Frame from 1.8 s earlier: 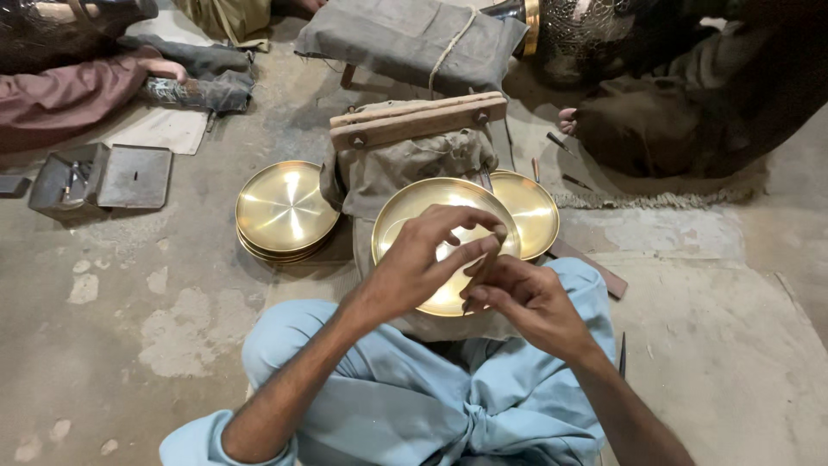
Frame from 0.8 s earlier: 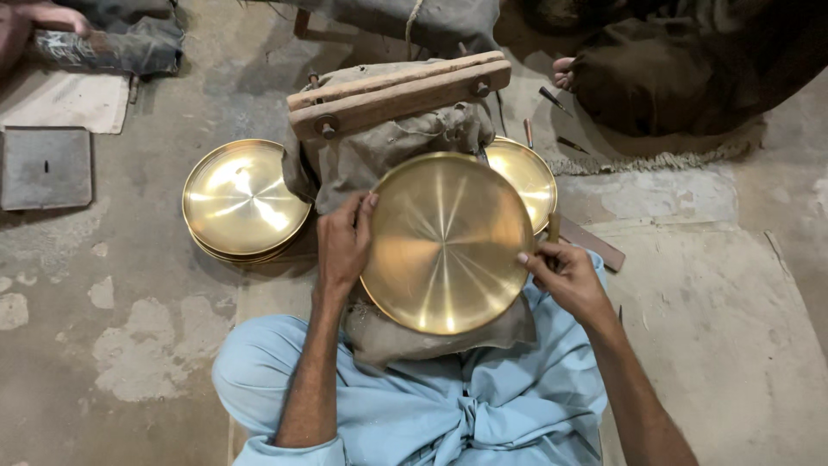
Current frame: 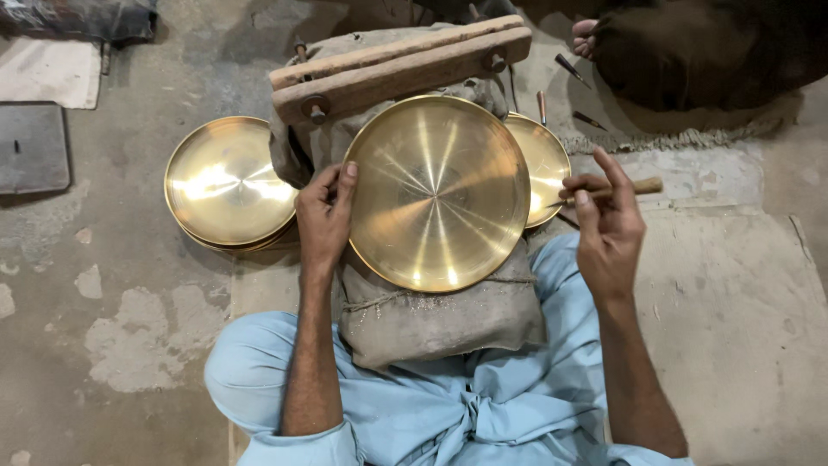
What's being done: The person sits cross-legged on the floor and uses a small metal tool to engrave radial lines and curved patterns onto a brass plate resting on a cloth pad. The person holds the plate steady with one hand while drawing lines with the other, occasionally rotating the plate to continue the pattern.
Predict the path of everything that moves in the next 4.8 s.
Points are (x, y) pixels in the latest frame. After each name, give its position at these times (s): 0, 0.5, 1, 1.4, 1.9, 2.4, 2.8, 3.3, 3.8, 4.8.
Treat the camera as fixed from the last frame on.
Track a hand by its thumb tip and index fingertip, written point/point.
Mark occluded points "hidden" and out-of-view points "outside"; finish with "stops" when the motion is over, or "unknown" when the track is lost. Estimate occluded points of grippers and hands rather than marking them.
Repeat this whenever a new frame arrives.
wooden-handled engraving tool: (608, 193) (514, 223) (508, 241) (499, 247) (498, 250) (496, 252) stops
left hand: (356, 153)/(359, 156) (356, 165)/(360, 154) (353, 170)/(359, 159) (351, 174)/(357, 160) (348, 180)/(352, 166) stops
right hand: (581, 186)/(597, 145) (481, 238)/(477, 217) (476, 252)/(469, 241) (468, 257)/(464, 243) (466, 258)/(464, 245) (464, 259)/(463, 248) (467, 262)/(464, 249) (462, 258)/(461, 247) (465, 261)/(461, 250) (464, 270)/(460, 261)

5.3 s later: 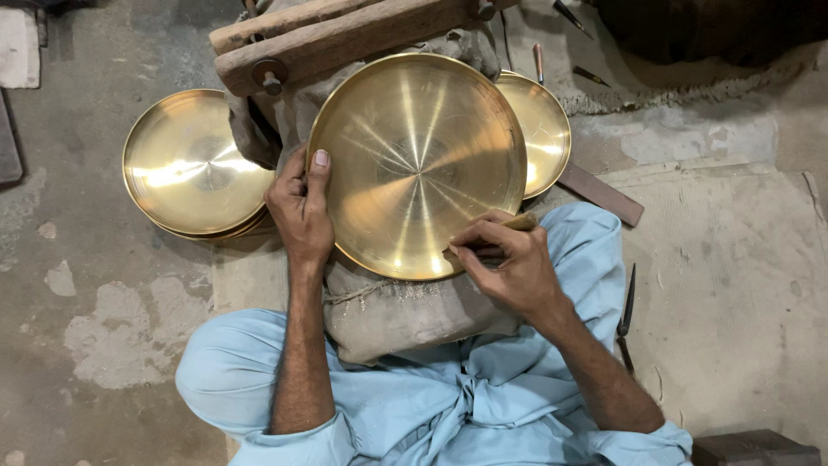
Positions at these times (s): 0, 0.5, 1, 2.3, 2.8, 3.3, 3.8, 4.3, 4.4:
wooden-handled engraving tool: (493, 234) (544, 215) (550, 197) (580, 148) (499, 204) (484, 205) stops
left hand: (320, 154)/(319, 136) (313, 157)/(319, 159) (315, 164)/(320, 167) (320, 184)/(312, 158) (319, 167)/(318, 153) stops
right hand: (459, 250)/(456, 243) (505, 223)/(508, 215) (501, 213)/(516, 216) (544, 151)/(554, 106) (461, 222)/(456, 209) (447, 216)/(442, 205) stops

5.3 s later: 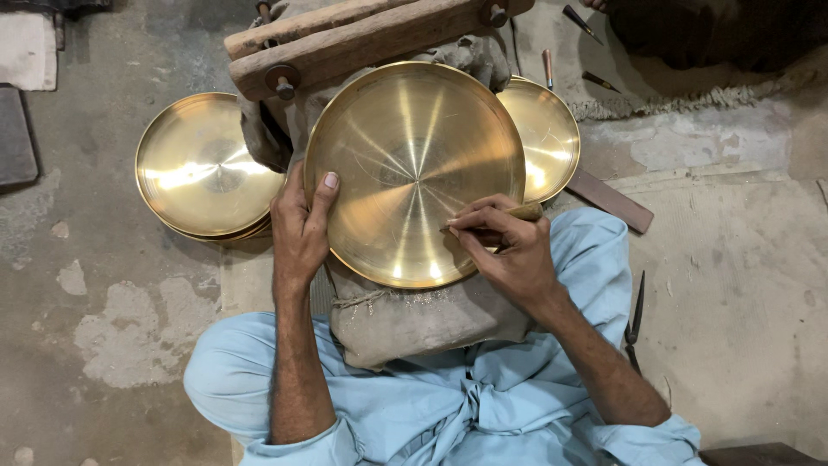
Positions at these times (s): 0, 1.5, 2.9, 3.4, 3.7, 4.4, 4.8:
wooden-handled engraving tool: (494, 217) (496, 228) (574, 161) (575, 156) (554, 183) (496, 214) (488, 219)
left hand: (330, 173)/(331, 161) (329, 172)/(331, 165) (314, 209)/(312, 231) (317, 206)/(316, 228) (315, 175)/(312, 166) (317, 177)/(319, 161) (318, 177)/(322, 164)
right hand: (459, 233)/(454, 223) (467, 248)/(462, 240) (532, 165)/(524, 158) (535, 164)/(527, 157) (510, 202)/(508, 204) (459, 228)/(454, 219) (452, 228)/(447, 218)

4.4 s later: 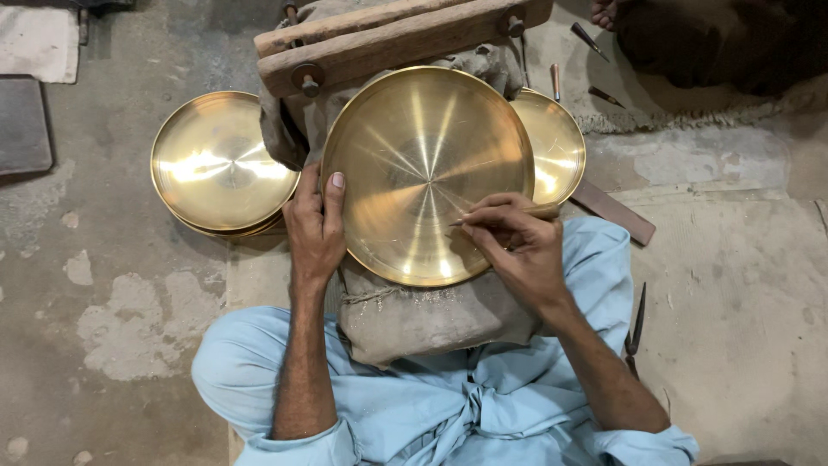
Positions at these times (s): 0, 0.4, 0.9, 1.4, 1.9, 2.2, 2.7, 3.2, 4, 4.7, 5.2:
wooden-handled engraving tool: (507, 216) (499, 221) (498, 222) (496, 220) (497, 220) (496, 222) (497, 223) (498, 224) (498, 234) (499, 241) (586, 219)
right hand: (470, 229)/(466, 220) (463, 229)/(459, 218) (462, 229)/(460, 217) (462, 230)/(458, 219) (462, 231)/(458, 219) (461, 233)/(457, 223) (461, 234)/(458, 224) (463, 236)/(459, 223) (462, 250)/(460, 241) (469, 259)/(464, 253) (559, 233)/(545, 226)

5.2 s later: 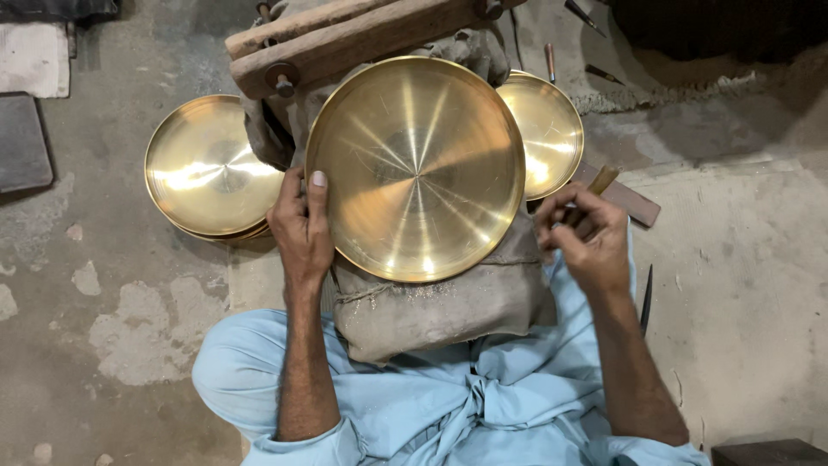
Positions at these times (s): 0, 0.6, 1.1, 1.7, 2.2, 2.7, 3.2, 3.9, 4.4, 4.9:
wooden-handled engraving tool: (581, 205) (582, 133) (586, 130) (507, 207) (496, 212) (493, 212) (493, 212) (493, 213) (498, 213) (501, 215)
left hand: (315, 173)/(318, 165) (292, 184)/(310, 209) (317, 183)/(321, 188) (326, 171)/(322, 150) (327, 173)/(321, 151) (327, 173)/(322, 155) (326, 174)/(324, 159) (326, 174)/(322, 156) (328, 172)/(323, 152) (330, 170)/(323, 147)
right hand: (554, 221)/(539, 214) (538, 144)/(532, 137) (539, 137)/(533, 125) (470, 226)/(465, 210) (459, 224)/(453, 215) (458, 222)/(453, 211) (457, 223)/(452, 213) (457, 225)/(453, 216) (462, 229)/(457, 219) (465, 229)/(462, 218)

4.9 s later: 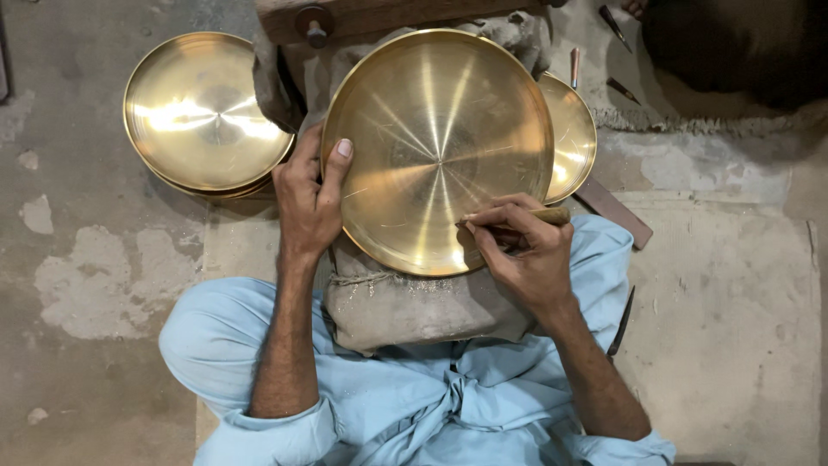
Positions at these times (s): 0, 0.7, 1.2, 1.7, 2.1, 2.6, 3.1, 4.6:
wooden-handled engraving tool: (516, 219) (520, 219) (520, 227) (521, 232) (514, 225) (510, 208) (468, 204) (468, 213)
left hand: (344, 141)/(338, 115) (346, 141)/(342, 115) (347, 143)/(341, 117) (345, 142)/(339, 118) (346, 140)/(342, 116) (359, 117)/(356, 91) (356, 118)/(356, 94) (354, 126)/(354, 101)
right hand: (475, 227)/(474, 215) (477, 225)/(479, 216) (480, 241)/(477, 234) (482, 249)/(480, 242) (487, 250)/(483, 243) (469, 228)/(462, 212) (429, 220)/(424, 209) (429, 231)/(423, 221)

